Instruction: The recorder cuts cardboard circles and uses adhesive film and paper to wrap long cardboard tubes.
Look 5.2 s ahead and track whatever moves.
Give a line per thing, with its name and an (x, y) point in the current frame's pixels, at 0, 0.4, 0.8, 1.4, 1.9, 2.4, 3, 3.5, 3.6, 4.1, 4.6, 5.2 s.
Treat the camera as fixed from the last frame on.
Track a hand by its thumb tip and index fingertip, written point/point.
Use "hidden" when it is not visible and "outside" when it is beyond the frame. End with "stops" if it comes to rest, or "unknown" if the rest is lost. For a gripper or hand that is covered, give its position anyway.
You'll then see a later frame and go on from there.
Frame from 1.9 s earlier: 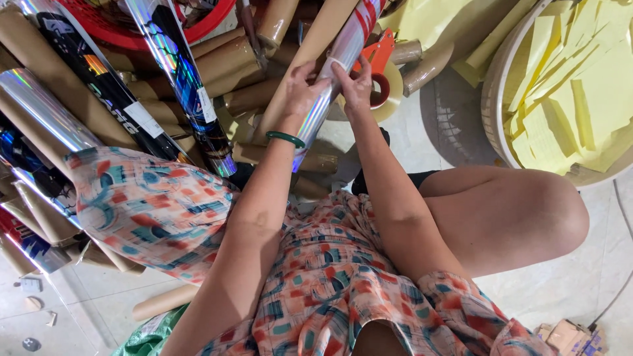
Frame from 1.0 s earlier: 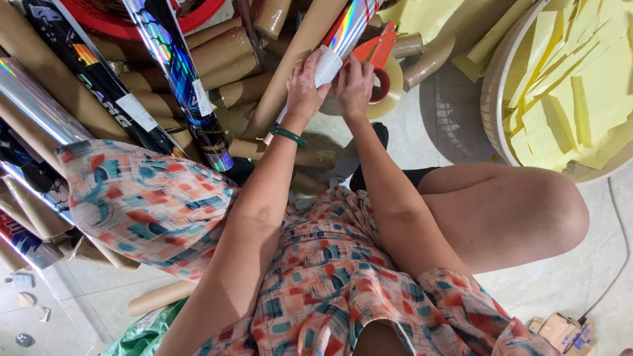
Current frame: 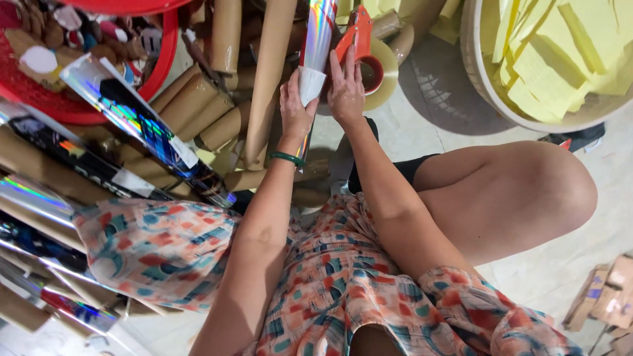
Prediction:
silver and red holographic film roll: (316, 47) (332, 45) (324, 34) stops
white printed label: (312, 85) (302, 87) (295, 75) (293, 62) (283, 50) (283, 52) (301, 53) (305, 43) (298, 57) (256, 50) (277, 55) (293, 72)
white label backing paper: hidden hidden hidden hidden hidden hidden hidden hidden hidden (315, 62) (298, 148) (298, 148)
long brown cardboard tube: (269, 71) (269, 71) (269, 71) (269, 71) (269, 71) (269, 71) (269, 71) (269, 71) (269, 71) (269, 71) (269, 71) (269, 86)
left hand: (315, 100)/(296, 69) (307, 95)/(292, 75) (293, 74)/(289, 76) (288, 51)/(281, 40) (290, 48)/(275, 27) (291, 51)/(274, 28) (301, 58)/(300, 49) (294, 54)/(294, 52) (291, 56)/(293, 54) (226, 55)/(223, 50) (296, 71)/(296, 65) (290, 99)/(273, 61)
right hand: (335, 85)/(334, 51) (325, 93)/(332, 55) (322, 84)/(328, 55) (307, 51)/(306, 50) (307, 50)/(308, 52) (310, 53)/(310, 55) (307, 53)/(308, 56) (301, 54)/(305, 51) (302, 57)/(305, 52) (343, 63)/(354, 64) (310, 56)/(302, 54) (307, 69)/(303, 66)

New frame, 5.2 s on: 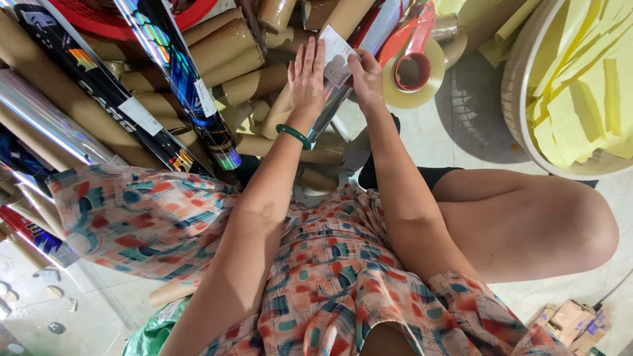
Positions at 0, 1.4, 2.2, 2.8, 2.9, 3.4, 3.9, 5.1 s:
silver and red holographic film roll: (378, 30) (378, 30) (378, 30) (378, 30) (378, 30) (378, 30) (378, 30) (426, 44)
white printed label: (336, 55) (348, 54) (355, 56) (350, 53) (352, 56) (344, 64) (330, 48) (355, 73)
long brown cardboard tube: (316, 61) (350, 62) (359, 55) (360, 53) (363, 56) (367, 61) (345, 45) (419, 2)
left hand: (326, 83)/(320, 39) (356, 68)/(338, 57) (346, 58)/(341, 59) (356, 67)/(346, 54) (356, 70)/(348, 56) (357, 74)/(351, 56) (335, 51)/(322, 20) (372, 99)/(359, 52)
right hand: (351, 55)/(347, 52) (377, 37)/(366, 33) (380, 40)/(371, 37) (381, 31)/(373, 24) (381, 27)/(376, 20) (374, 24)/(378, 5) (370, 31)/(375, 14) (385, 47)/(421, 32)

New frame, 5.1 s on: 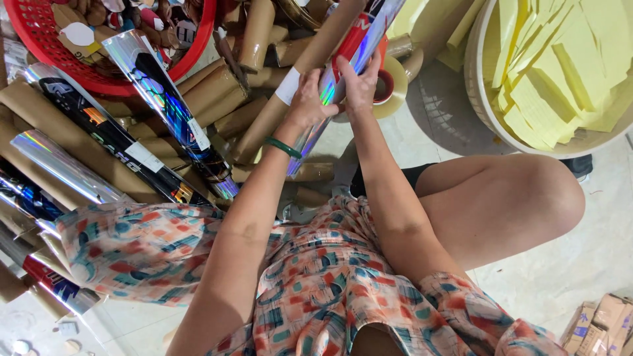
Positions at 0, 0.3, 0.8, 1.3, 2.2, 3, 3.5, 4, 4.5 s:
silver and red holographic film roll: (357, 51) (312, 29) outside outside outside outside outside hidden hidden
left hand: (339, 107)/(318, 66) (333, 70)/(314, 30) (314, 71)/(283, 31) (305, 94)/(270, 49) (289, 97)/(254, 53) (299, 76)/(272, 35) outside outside outside
right hand: (339, 58)/(370, 39) (335, 37)/(359, 6) (326, 24)/(332, 19) outside outside outside (402, 58)/(402, 55) (343, 104)/(339, 84) (320, 136)/(313, 107)

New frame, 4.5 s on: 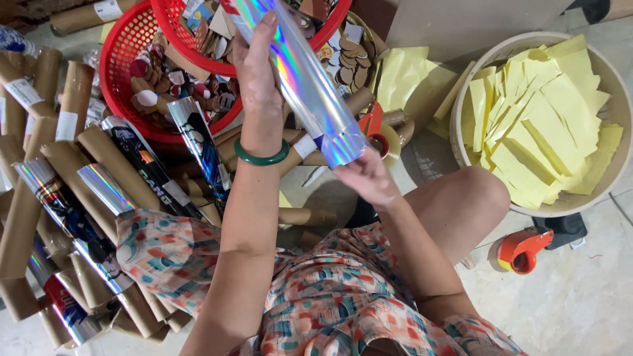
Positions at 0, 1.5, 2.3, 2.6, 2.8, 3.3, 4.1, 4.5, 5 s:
silver and red holographic film roll: (287, 59) (309, 52) (289, 51) (300, 53) (290, 52) (286, 50) (293, 36) (294, 54) (291, 57)
left hand: (268, 18)/(270, 3) (290, 17)/(315, 14) (277, 20)/(300, 23) (293, 20)/(307, 23) (296, 40)/(305, 15) (306, 46)/(298, 19) (325, 79)/(320, 65) (319, 91)/(315, 76) (319, 94)/(311, 79)
right hand: (334, 175)/(330, 151) (351, 178)/(359, 132) (353, 199)/(355, 166) (349, 193)/(352, 165) (358, 180)/(351, 166) (359, 161)/(348, 157) (348, 139)/(333, 142) (340, 140)/(327, 143) (340, 138)/(326, 142)

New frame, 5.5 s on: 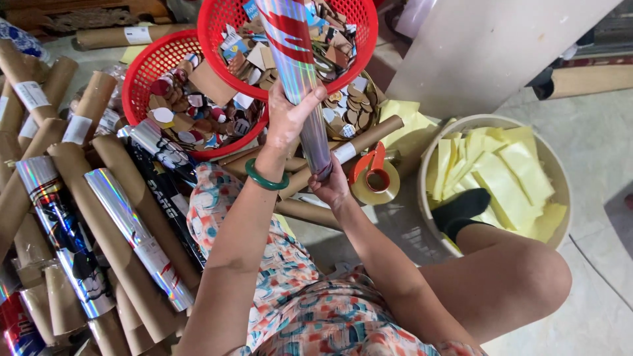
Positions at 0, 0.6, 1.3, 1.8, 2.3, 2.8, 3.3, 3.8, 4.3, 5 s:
silver and red holographic film roll: (298, 74) (313, 71) (292, 66) (335, 78) (385, 84) (400, 91) (392, 90) (392, 67) (361, 49) (388, 19)
large yellow paper sheet: hidden hidden hidden hidden (414, 159) (406, 157) (420, 141) (455, 114) (413, 97) (393, 82)
left hand: (324, 90)/(315, 81) (337, 89)/(326, 75) (316, 65)/(303, 57) (350, 86)/(347, 68) (388, 90)/(390, 86) (406, 104)/(406, 95) (394, 100)/(394, 93) (397, 63)/(400, 52) (369, 18)/(365, 22) (406, 29)/outside
right hand: (334, 152)/(321, 155) (336, 151)/(324, 153) (333, 135)/(329, 129) (330, 145)/(328, 130) (390, 124)/(377, 114) (391, 153)/(405, 149) (402, 119)/(417, 104) (417, 72)/(438, 43) (416, 40)/(440, 21) (416, 54)/(429, 50)

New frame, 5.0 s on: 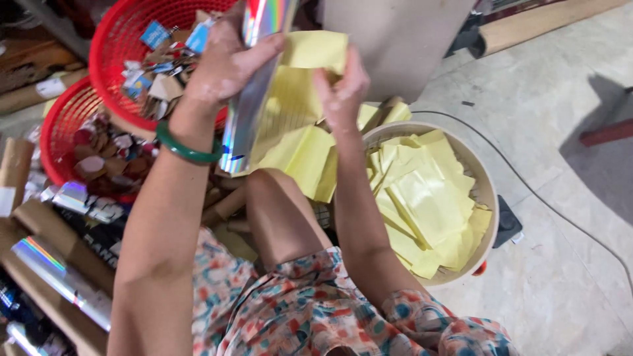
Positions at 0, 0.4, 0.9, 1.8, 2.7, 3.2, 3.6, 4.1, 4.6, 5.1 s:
silver and red holographic film roll: (265, 35) (275, 46) (262, 66) (266, 147) (300, 176) (273, 173) (233, 202) (225, 213) (222, 211) (218, 212)
large yellow paper sheet: (297, 94) (319, 93) (342, 88) (268, 184) (239, 178) (243, 192) (258, 212) (256, 222) (251, 229) (251, 234)
left hand: (282, 41)/(269, 10) (288, 60)/(273, 34) (288, 65)/(275, 32) (276, 164)/(252, 148) (296, 197)/(281, 159) (277, 188)/(255, 161) (244, 215)/(230, 182) (241, 218)/(222, 191) (238, 217)/(215, 194) (233, 219)/(211, 193)
right hand: (316, 61)/(327, 54) (359, 72)/(369, 54) (363, 154)/(384, 130) (277, 184)/(278, 166) (265, 143)/(267, 130) (238, 147)/(242, 148) (309, 134)/(314, 131) (323, 128)/(327, 126) (322, 124)/(325, 135) (330, 130)/(338, 132)

